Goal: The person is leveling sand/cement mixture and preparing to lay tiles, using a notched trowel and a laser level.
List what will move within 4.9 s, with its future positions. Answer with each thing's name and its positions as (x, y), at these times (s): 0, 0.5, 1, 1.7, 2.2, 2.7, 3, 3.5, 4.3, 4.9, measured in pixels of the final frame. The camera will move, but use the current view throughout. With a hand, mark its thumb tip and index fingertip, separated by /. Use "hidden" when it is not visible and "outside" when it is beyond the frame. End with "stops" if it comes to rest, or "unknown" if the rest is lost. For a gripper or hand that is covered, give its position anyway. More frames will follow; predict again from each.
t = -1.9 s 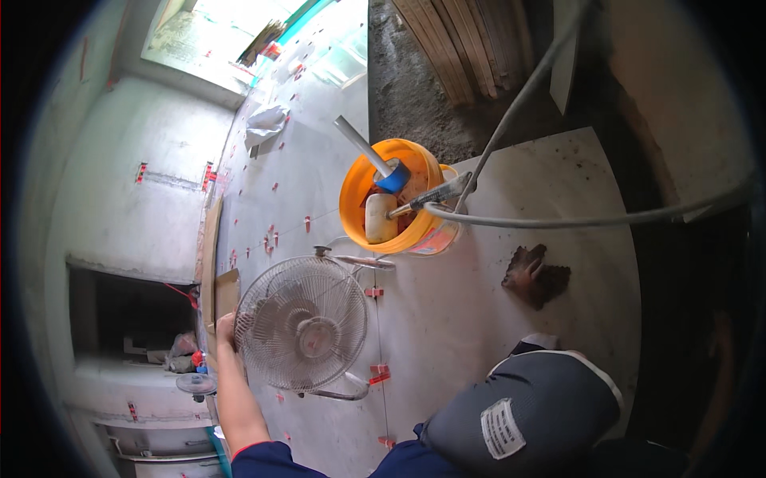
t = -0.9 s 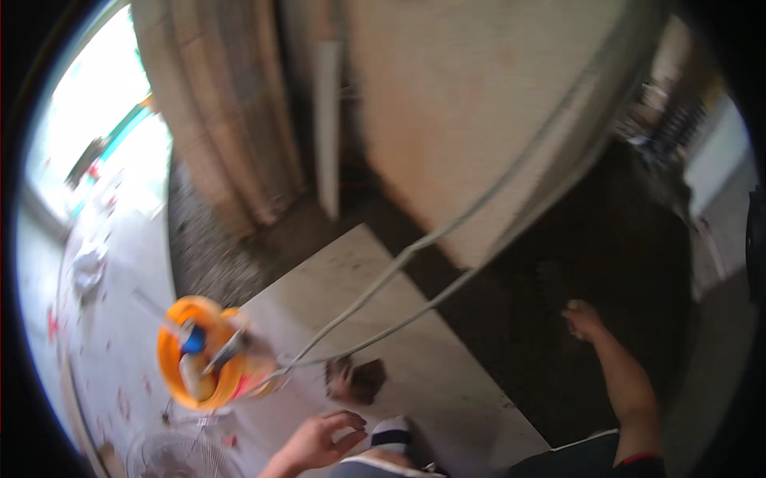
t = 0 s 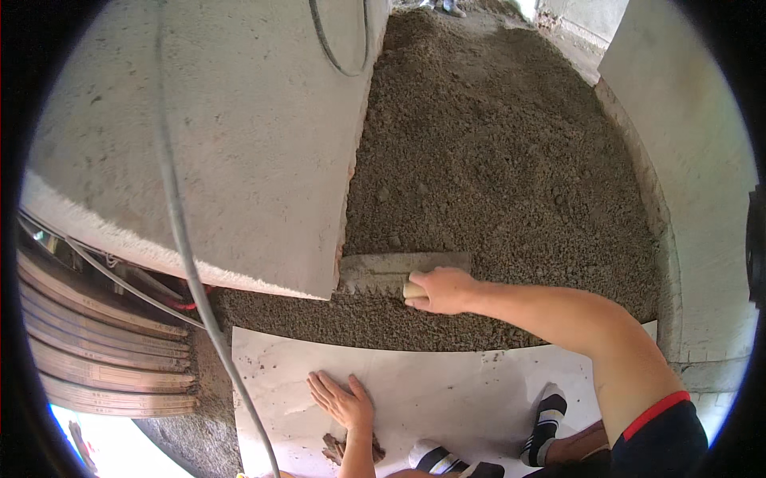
notched trowel with wooden handle: (407, 276) (442, 210) (406, 243) (414, 231) (422, 127) (457, 155) (444, 262) (546, 225) stops
red laser level: hidden hidden hidden hidden hidden hidden hidden (654, 389) (646, 408) (655, 390)
left hand: (351, 377)/(319, 373) (346, 379)/(315, 373) (347, 378)/(317, 371) (348, 380)/(317, 374) (347, 384)/(316, 377) (347, 382)/(318, 373) (341, 384)/(311, 376) (334, 377)/(307, 371) (505, 346)/(515, 318) (493, 355)/(509, 329)
right hand: (411, 302)/(420, 287) (437, 237)/(448, 225) (413, 264)/(424, 250) (409, 243)/(427, 240) (406, 138)/(421, 135) (460, 169)/(471, 164) (462, 287)/(465, 274) (632, 269)/(633, 267) (625, 420)/(653, 404) (635, 408)/(658, 391)

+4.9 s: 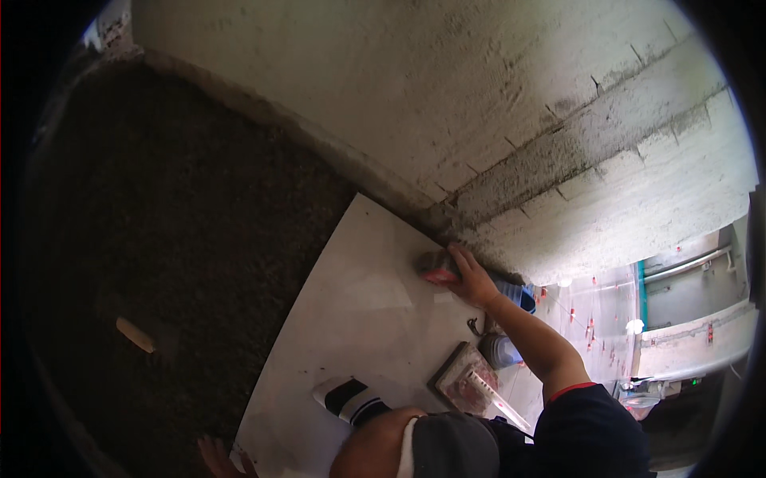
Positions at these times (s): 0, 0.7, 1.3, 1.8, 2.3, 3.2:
notched trowel with wooden handle: (134, 336) (134, 336) (134, 336) (134, 336) (134, 336) (147, 365)
left hand: (241, 453)/(216, 438) outside/(231, 473) unknown
right hand: (447, 282)/(453, 244) (444, 277)/(466, 248) (455, 279)/(478, 248) (346, 301)/(368, 264) (232, 363)/(233, 356) (159, 383)/(170, 365)

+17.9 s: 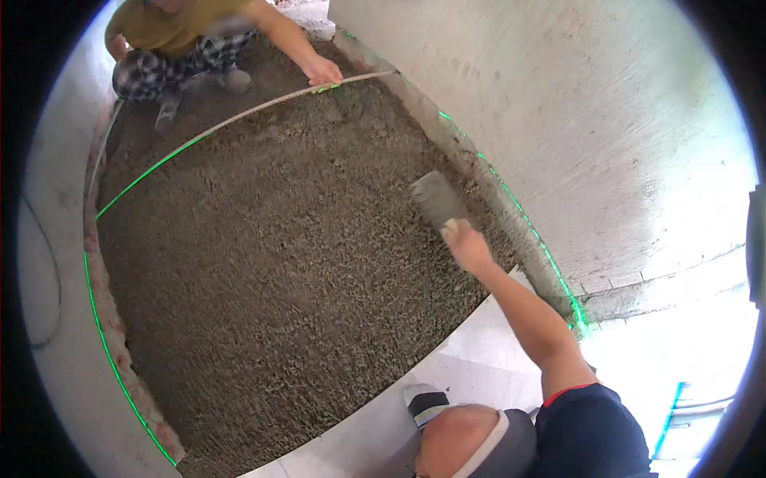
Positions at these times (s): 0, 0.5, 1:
notched trowel with wooden handle: (448, 217) (398, 243) (336, 325)
right hand: (441, 236)/(452, 231) (403, 276)/(410, 262) (359, 366)/(360, 349)

